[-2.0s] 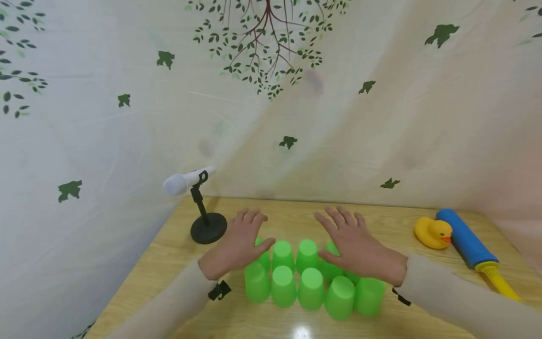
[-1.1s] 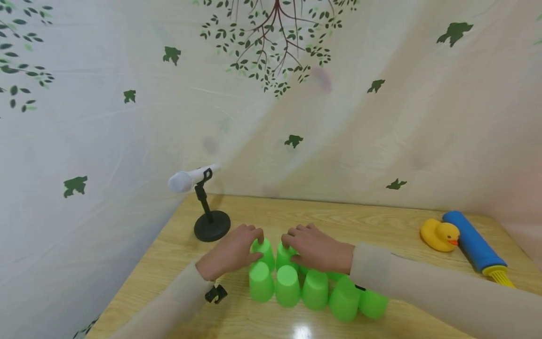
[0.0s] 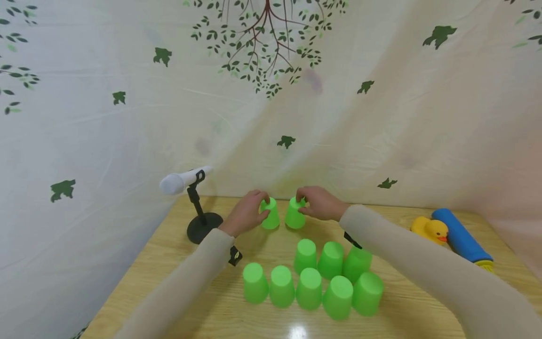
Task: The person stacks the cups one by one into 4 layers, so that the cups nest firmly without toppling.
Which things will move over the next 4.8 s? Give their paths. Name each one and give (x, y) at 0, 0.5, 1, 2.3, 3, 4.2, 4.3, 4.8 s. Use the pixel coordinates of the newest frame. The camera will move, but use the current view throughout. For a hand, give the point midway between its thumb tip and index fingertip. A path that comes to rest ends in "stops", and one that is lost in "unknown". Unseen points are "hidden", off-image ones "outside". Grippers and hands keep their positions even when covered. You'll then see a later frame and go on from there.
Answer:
green plastic cup: (306, 255) (306, 255) (306, 255) (306, 255) (307, 256) (318, 225) (317, 222) (316, 217)
green plastic cup: (331, 259) (331, 259) (331, 259) (331, 259) (333, 259) (346, 220) (347, 218) (342, 217)
left hand: (270, 208) (273, 205) (273, 204) (304, 247) (305, 254) (314, 219) (314, 217) (316, 210)
right hand: (298, 207) (295, 207) (296, 206) (338, 246) (337, 257) (349, 218) (350, 216) (344, 212)

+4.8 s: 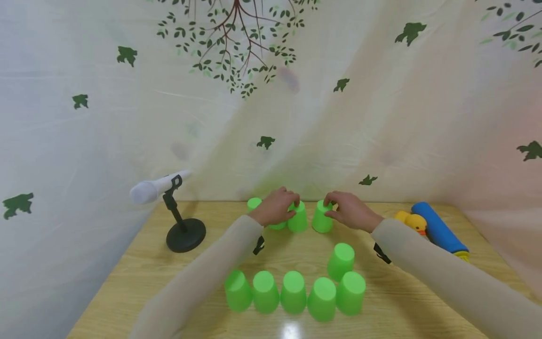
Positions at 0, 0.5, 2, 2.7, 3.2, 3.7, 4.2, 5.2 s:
green plastic cup: (341, 261) (341, 261) (341, 261) (340, 263) (339, 263) (335, 255) (322, 209) (311, 192)
green plastic cup: (238, 291) (238, 291) (238, 291) (237, 291) (236, 290) (234, 264) (250, 210) (262, 193)
left hand: (297, 210) (297, 207) (228, 271) (233, 289) (232, 289) (230, 261) (246, 206) (262, 185)
right hand: (325, 211) (320, 209) (350, 256) (348, 260) (344, 260) (341, 249) (328, 208) (312, 185)

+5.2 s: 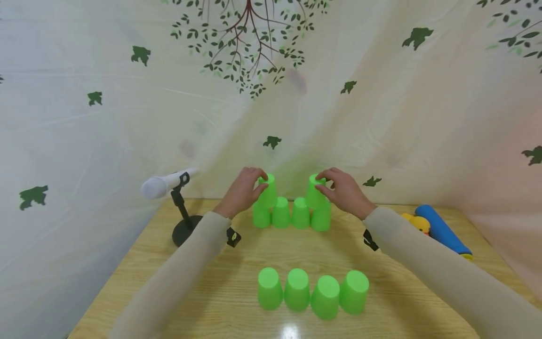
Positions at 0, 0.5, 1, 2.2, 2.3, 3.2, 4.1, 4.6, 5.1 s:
green plastic cup: (270, 288) (270, 288) (270, 288) (269, 288) (269, 288) (267, 283) (274, 214) (285, 194) (290, 189)
green plastic cup: (297, 289) (297, 289) (297, 289) (296, 290) (296, 290) (295, 285) (307, 208) (314, 178) (316, 169)
left hand: (269, 183) (267, 183) (254, 192) (263, 287) (263, 287) (265, 279) (272, 210) (287, 188) (290, 182)
right hand: (317, 185) (319, 186) (330, 201) (299, 292) (300, 291) (301, 285) (318, 207) (325, 175) (326, 166)

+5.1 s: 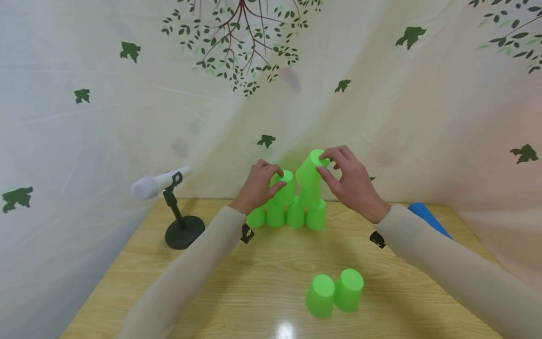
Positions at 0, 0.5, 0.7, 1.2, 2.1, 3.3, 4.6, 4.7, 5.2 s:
green plastic cup: (311, 169) (308, 164) (306, 162) (302, 163) stops
green plastic cup: (320, 296) (320, 296) (320, 296) (320, 296) (320, 296) (320, 296) (322, 299) (322, 299) (309, 285)
left hand: (285, 181) (286, 182) (286, 180) (286, 176) (286, 177) (313, 254) (324, 292) (323, 293) (309, 279)
right hand: (321, 165) (315, 158) (312, 157) (304, 157) (302, 155) (336, 232) (352, 289) (352, 289) (350, 284)

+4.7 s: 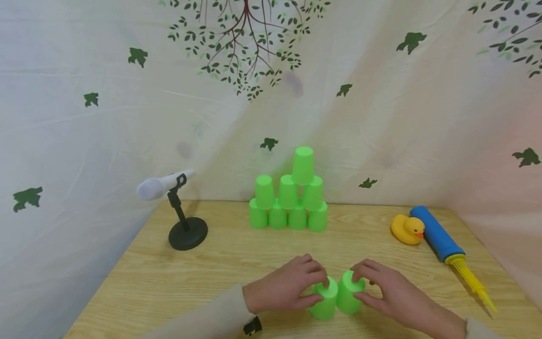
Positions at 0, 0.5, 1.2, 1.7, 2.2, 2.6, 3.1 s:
green plastic cup: (324, 299) (311, 284) (278, 239) (268, 194) (271, 167) stops
green plastic cup: (350, 292) (346, 288) (331, 253) (325, 199) (318, 149) (303, 133) (291, 137)
left hand: (325, 294) (311, 280) (275, 235) (265, 191) (268, 158) (273, 153) (274, 152)
right hand: (353, 290) (352, 285) (340, 253) (336, 199) (325, 143) (306, 124) (290, 125)

